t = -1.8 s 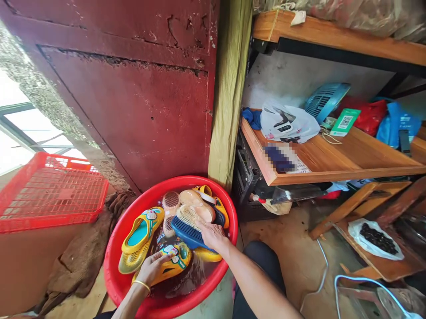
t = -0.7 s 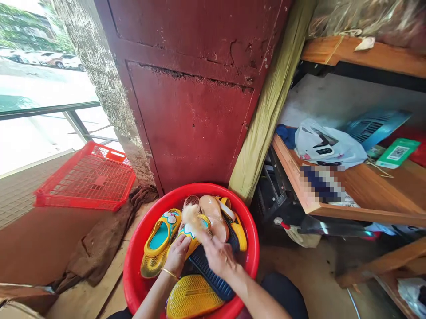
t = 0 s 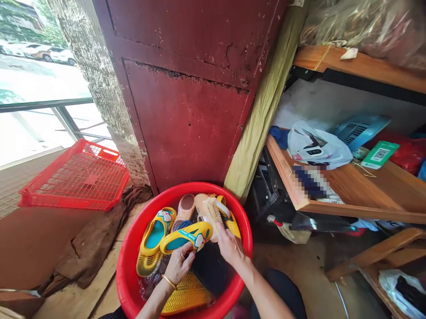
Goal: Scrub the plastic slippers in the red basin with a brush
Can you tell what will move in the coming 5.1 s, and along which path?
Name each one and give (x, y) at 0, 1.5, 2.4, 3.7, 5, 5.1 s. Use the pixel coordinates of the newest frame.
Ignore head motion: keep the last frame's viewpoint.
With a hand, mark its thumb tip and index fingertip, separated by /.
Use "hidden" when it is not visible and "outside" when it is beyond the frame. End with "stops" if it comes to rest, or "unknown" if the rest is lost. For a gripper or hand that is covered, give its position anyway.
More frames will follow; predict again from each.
scrub brush with blue handle: (212, 215) (204, 225) (188, 241) (208, 224) (208, 228) (187, 251)
yellow cartoon slipper with teal insole: (186, 237) (177, 252) (179, 223) (188, 220) (220, 220) (220, 220)
left hand: (196, 249)/(194, 258) (172, 236)/(173, 237) (172, 227)/(176, 223) (191, 227)/(193, 226) (173, 260)/(170, 260) (177, 265)/(175, 264)
right hand: (218, 240)/(212, 224) (205, 249)/(199, 232) (190, 276)/(199, 236) (213, 243)/(210, 227) (206, 252)/(210, 226) (197, 275)/(199, 240)

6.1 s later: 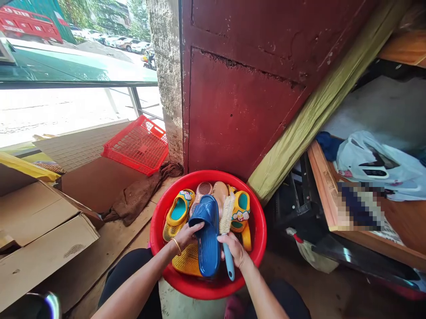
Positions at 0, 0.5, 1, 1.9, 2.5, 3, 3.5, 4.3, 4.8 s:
scrub brush with blue handle: (226, 222) (210, 214) (220, 209) (203, 241) (196, 239) (196, 236) (264, 235) (232, 237) (214, 238)
dark blue slide slipper: (207, 234) (199, 230) (201, 233) (193, 223) (193, 220) (191, 217) (241, 216) stops
yellow slipper with green cartoon: (188, 260) (188, 260) (188, 260) (188, 260) (188, 260) (188, 260) (188, 260) (188, 260) (210, 264)
left hand: (203, 222)/(203, 218) (193, 229)/(198, 211) (192, 232)/(200, 213) (191, 209)/(189, 207) (192, 211)/(187, 205) (188, 209)/(185, 205) (234, 210)/(228, 202) (196, 261)/(207, 234) (201, 262)/(200, 248)
right hand: (218, 238)/(216, 238) (224, 235)/(216, 219) (228, 232)/(221, 216) (216, 267)/(209, 244) (203, 266)/(196, 246) (204, 261)/(197, 244) (263, 248)/(263, 232) (236, 261)/(236, 234) (222, 265)/(224, 239)

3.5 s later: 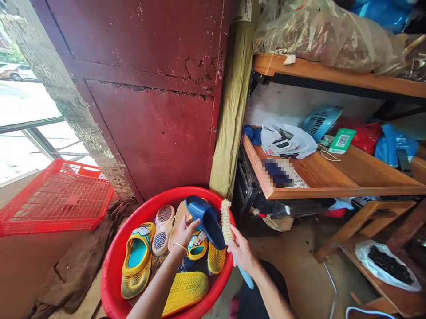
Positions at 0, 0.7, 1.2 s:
scrub brush with blue handle: (228, 228) (202, 246) (187, 256)
left hand: (195, 219)/(190, 214) (170, 293)/(178, 257) (175, 291)/(173, 277)
right hand: (228, 240)/(227, 226) (211, 266)/(205, 241) (201, 279)/(198, 252)

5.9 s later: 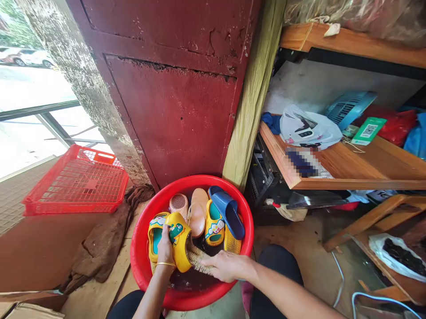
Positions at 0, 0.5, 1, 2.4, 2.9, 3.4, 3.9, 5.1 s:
scrub brush with blue handle: (199, 259) (209, 247) (218, 236) (222, 198) (223, 181) (212, 193) (199, 217) (190, 259)
yellow slipper with green cartoon: hidden (181, 236) (191, 222) (220, 208) (230, 201) (232, 197) (221, 209) (221, 209)
yellow cartoon slipper with teal insole: (156, 236) (156, 236) (156, 236) (156, 236) (156, 236) (160, 234) (164, 231) hidden
right hand: (207, 272)/(198, 270) (193, 251)/(188, 248) (229, 254)/(222, 234) (209, 209)/(206, 210) (217, 202)/(217, 192) (230, 204)/(223, 198) (206, 236)/(204, 214) (199, 273)/(190, 275)

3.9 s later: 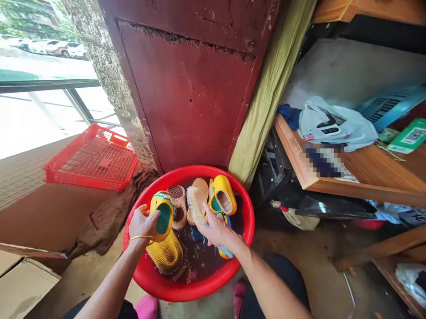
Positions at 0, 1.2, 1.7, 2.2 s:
scrub brush with blue handle: (198, 206) (181, 247) (177, 239) (181, 219)
yellow cartoon slipper with teal insole: (162, 215) hidden (163, 208) (172, 216)
right hand: (202, 227)/(204, 204) (188, 264)/(179, 264) (184, 259)/(171, 249) (200, 238)/(189, 222)

